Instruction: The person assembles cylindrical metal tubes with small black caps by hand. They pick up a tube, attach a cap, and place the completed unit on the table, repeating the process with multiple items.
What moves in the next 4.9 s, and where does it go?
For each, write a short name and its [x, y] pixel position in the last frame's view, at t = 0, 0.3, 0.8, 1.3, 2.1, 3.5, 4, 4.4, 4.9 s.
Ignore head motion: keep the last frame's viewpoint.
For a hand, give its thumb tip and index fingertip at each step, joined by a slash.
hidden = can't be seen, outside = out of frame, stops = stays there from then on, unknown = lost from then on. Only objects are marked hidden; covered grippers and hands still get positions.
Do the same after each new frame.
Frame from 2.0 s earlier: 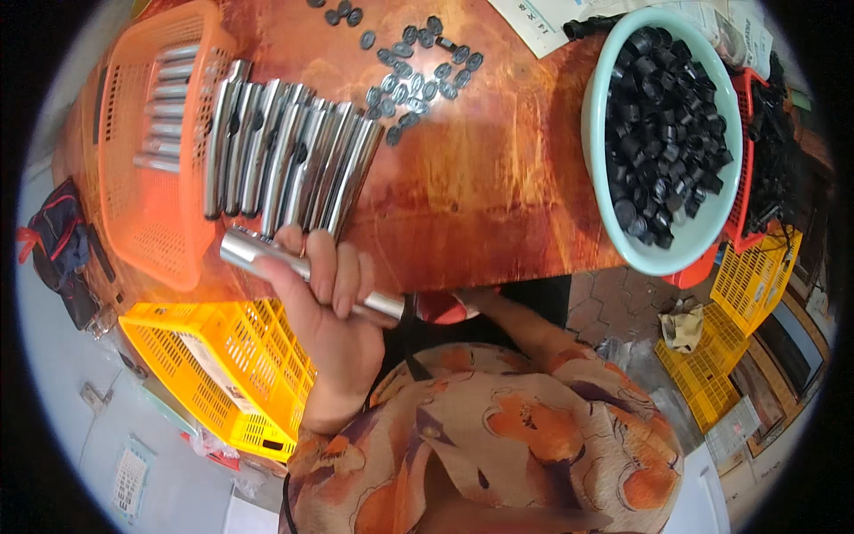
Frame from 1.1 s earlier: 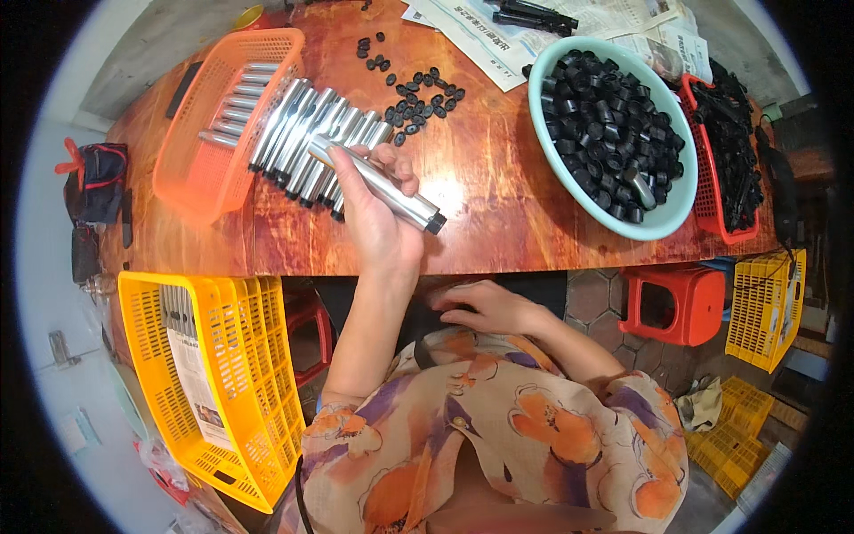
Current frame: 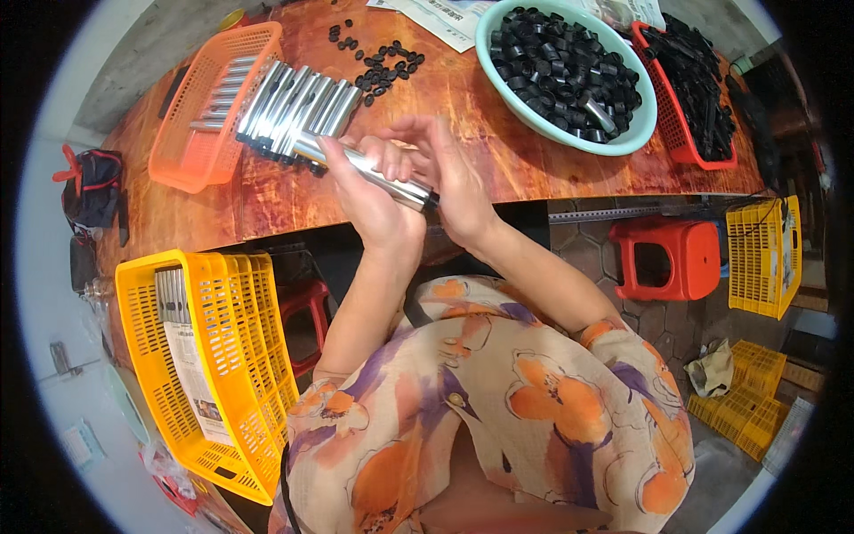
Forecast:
silver metal tube with black end: [364, 170] [349, 165] [347, 171] [362, 166] [379, 169] [430, 182] [416, 191] [393, 206] [390, 187]
small black oval button: hidden hidden hidden hidden hidden hidden hidden [403, 73] [389, 149]
left hand: [319, 140]/[355, 142] [312, 128]/[348, 161] [319, 140]/[356, 174] [325, 129]/[357, 165] [356, 128]/[377, 156] [404, 158]/[435, 151] [400, 171]/[420, 160] [372, 187]/[389, 169] [378, 172]/[381, 148]
right hand: [445, 113]/[398, 131] [422, 140]/[426, 138] [440, 156]/[427, 149] [438, 152]/[428, 148] [426, 136]/[385, 122] [569, 52]/[563, 37] [566, 60]/[562, 45] [401, 78]/[407, 73] [405, 145]/[394, 137]

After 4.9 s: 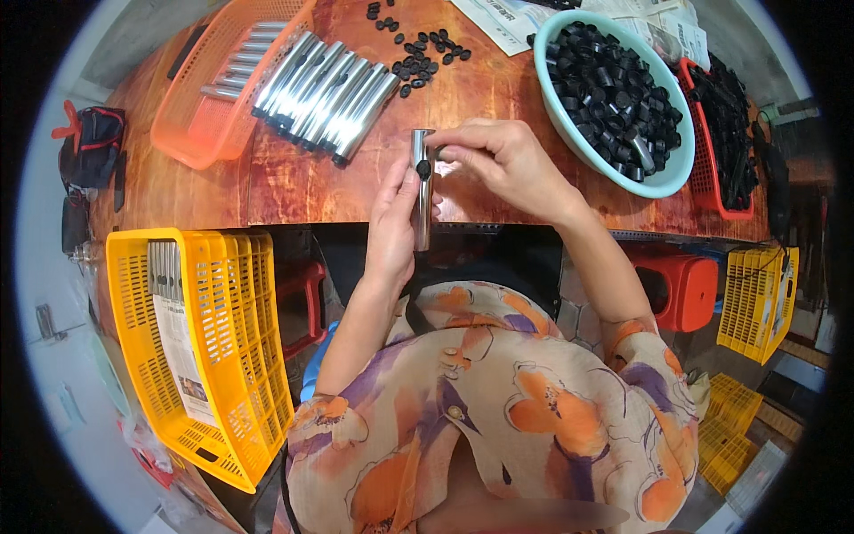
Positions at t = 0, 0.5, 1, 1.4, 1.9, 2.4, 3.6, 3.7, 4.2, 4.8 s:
silver metal tube with black end: [422, 191] [441, 216] [441, 198] [445, 195] [454, 204] [452, 219] [454, 246] [447, 256] [443, 256] [440, 245]
small black oval button: [431, 154] [433, 165] [434, 175] [439, 169] [449, 179] [444, 195] hidden hidden hidden hidden
left hand: [412, 174]/[417, 146] [424, 174]/[453, 175] [419, 172]/[450, 160] [422, 169]/[446, 157] [432, 180]/[458, 169] [432, 190]/[464, 182] [459, 240]/[470, 239] [455, 239]/[465, 244] [454, 237]/[461, 245] [466, 244]/[465, 254]
right hand: [450, 153]/[439, 141] [444, 181]/[454, 160] [556, 126]/[541, 138] [452, 193]/[470, 162] [462, 194]/[462, 172] [486, 173]/[487, 149] [430, 177]/[447, 163] [406, 188]/[423, 175] [401, 180]/[404, 158] [401, 179]/[403, 153]

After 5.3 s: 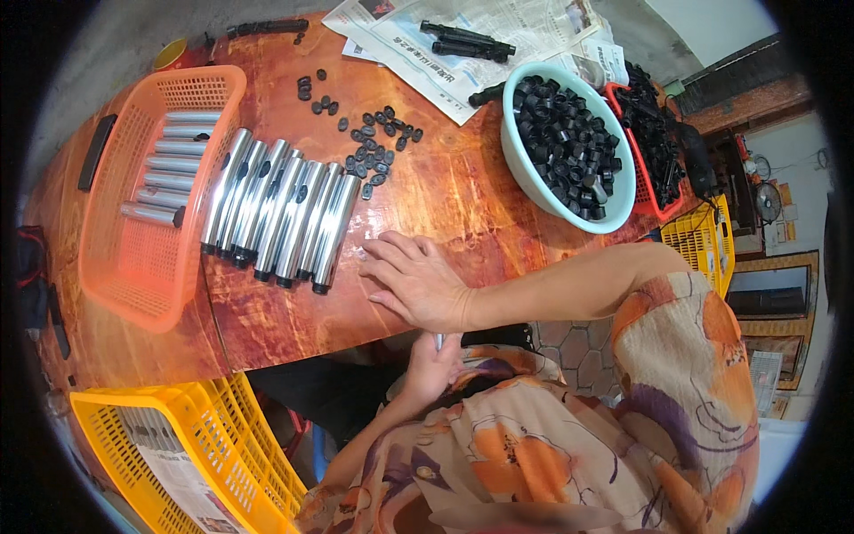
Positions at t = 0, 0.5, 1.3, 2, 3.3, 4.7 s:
silver metal tube with black end: [439, 342] [440, 326] [440, 283] [442, 286] [480, 290] [447, 136]
round black plastic cap: hidden hidden [522, 132] [497, 243] hidden hidden
left hand: [459, 330]/[454, 342] [436, 309]/[469, 314] [443, 270]/[472, 266] [455, 280]/[469, 275] [496, 314]/[485, 288] [418, 169]/[409, 139]
right hand: [377, 297]/[368, 266] [491, 177]/[490, 164] [533, 137]/[513, 121] [508, 248]/[484, 231] [484, 243]/[443, 265] [538, 270]/[530, 260]

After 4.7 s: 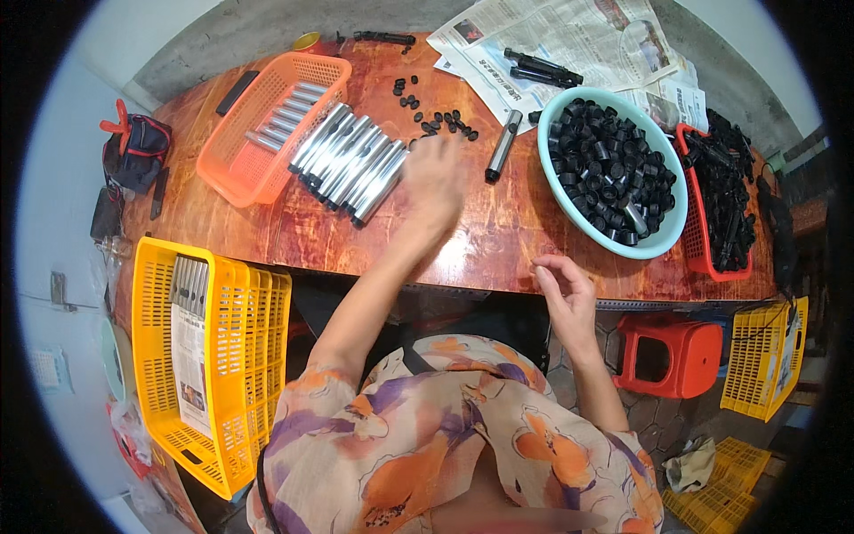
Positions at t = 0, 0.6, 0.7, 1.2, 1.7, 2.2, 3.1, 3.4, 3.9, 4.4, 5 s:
silver metal tube with black end: [382, 186] [383, 192] [382, 206] [400, 229] [402, 231] [359, 219] [400, 243] [429, 294] [491, 344] [449, 293] [437, 318]
small black oval button: hidden [430, 176] [428, 180] [408, 206] [394, 180] stops
left hand: [465, 164]/[459, 137] [391, 203]/[377, 182] [386, 209]/[375, 192] [390, 211]/[395, 188] [395, 210]/[404, 195] [336, 198]/[360, 180] [393, 220]/[412, 215] [436, 266]/[458, 260] [506, 345]/[501, 328] [468, 302]/[465, 294] [459, 293]/[466, 303]
right hand: [539, 271]/[536, 261] [427, 180]/[427, 165] [427, 184]/[427, 171] [414, 209]/[409, 203] [418, 210]/[417, 205] [455, 247]/[457, 240] [414, 249]/[418, 240] [442, 252]/[449, 230] [506, 299]/[510, 318] [448, 249]/[466, 262] [404, 253]/[406, 233]

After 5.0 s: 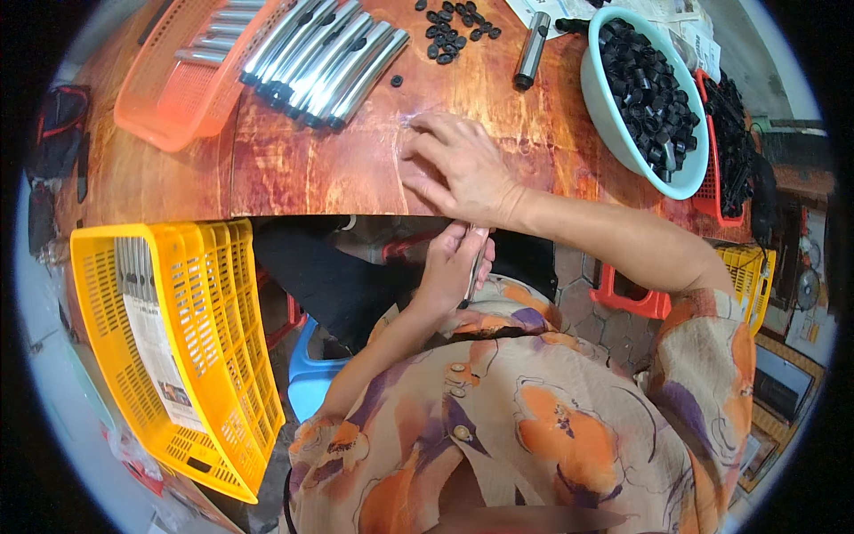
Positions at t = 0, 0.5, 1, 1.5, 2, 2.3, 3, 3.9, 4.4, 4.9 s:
silver metal tube with black end: [475, 264] [451, 249] [461, 240] [424, 263] [338, 246] [322, 240] [397, 216] [468, 220] [485, 245] [457, 215]
round black plastic cap: hidden hidden hidden hidden hidden hidden hidden [629, 44] [554, 66] [419, 128]
left hand: [484, 225]/[490, 236] [495, 246]/[488, 260] [491, 246]/[491, 253] [417, 226]/[455, 242] [310, 223]/[357, 201] [309, 221]/[330, 194] [360, 191]/[392, 176] [443, 192]/[467, 178] [467, 204]/[475, 164] [419, 184]/[423, 129]
right hand: [415, 178]/[415, 151] [415, 174]/[409, 151] [408, 183]/[404, 158] [396, 90]/[409, 74] [374, 181]/[375, 171] [340, 177]/[329, 167] [620, 82]/[618, 70] [619, 50]/[617, 29] [521, 201]/[505, 161] [490, 246]/[497, 144]

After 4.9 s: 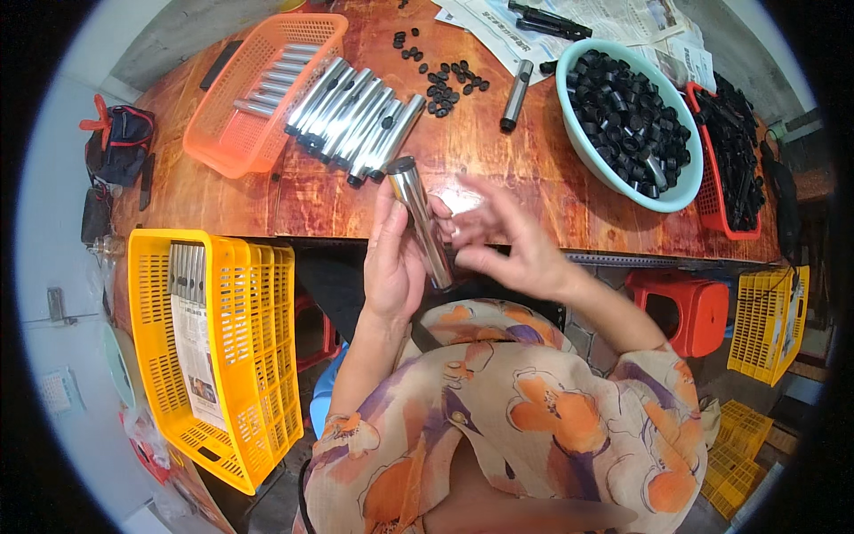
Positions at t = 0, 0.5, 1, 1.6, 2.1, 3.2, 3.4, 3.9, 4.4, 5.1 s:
silver metal tube with black end: [422, 224] [421, 251] [494, 200] [556, 158] [548, 117] [546, 109] stops
silver metal tube with black end: [398, 136] [398, 136] [398, 136] [401, 125] [404, 120] [409, 182] [422, 182] [424, 187] [414, 191] [430, 202]
small black oval button: hidden hidden hidden hidden hidden [452, 139] [450, 145] [444, 166] [443, 178] [429, 177]
left hand: [399, 205]/[407, 167] [392, 196]/[413, 152] [457, 368]/[500, 330] [402, 152]/[387, 136] [406, 137]/[397, 130] [404, 162]/[414, 170] [415, 163]/[427, 171] [441, 173]/[440, 160] [435, 179]/[429, 165] [416, 177]/[445, 183]
right hand: [461, 256]/[464, 174] [450, 277]/[440, 228] [464, 332]/[456, 347] [543, 191]/[551, 156] [527, 145]/[545, 115] [454, 140]/[460, 134] [467, 157]/[473, 151] [454, 169]/[448, 153] [458, 190]/[448, 166] [444, 193]/[442, 175]

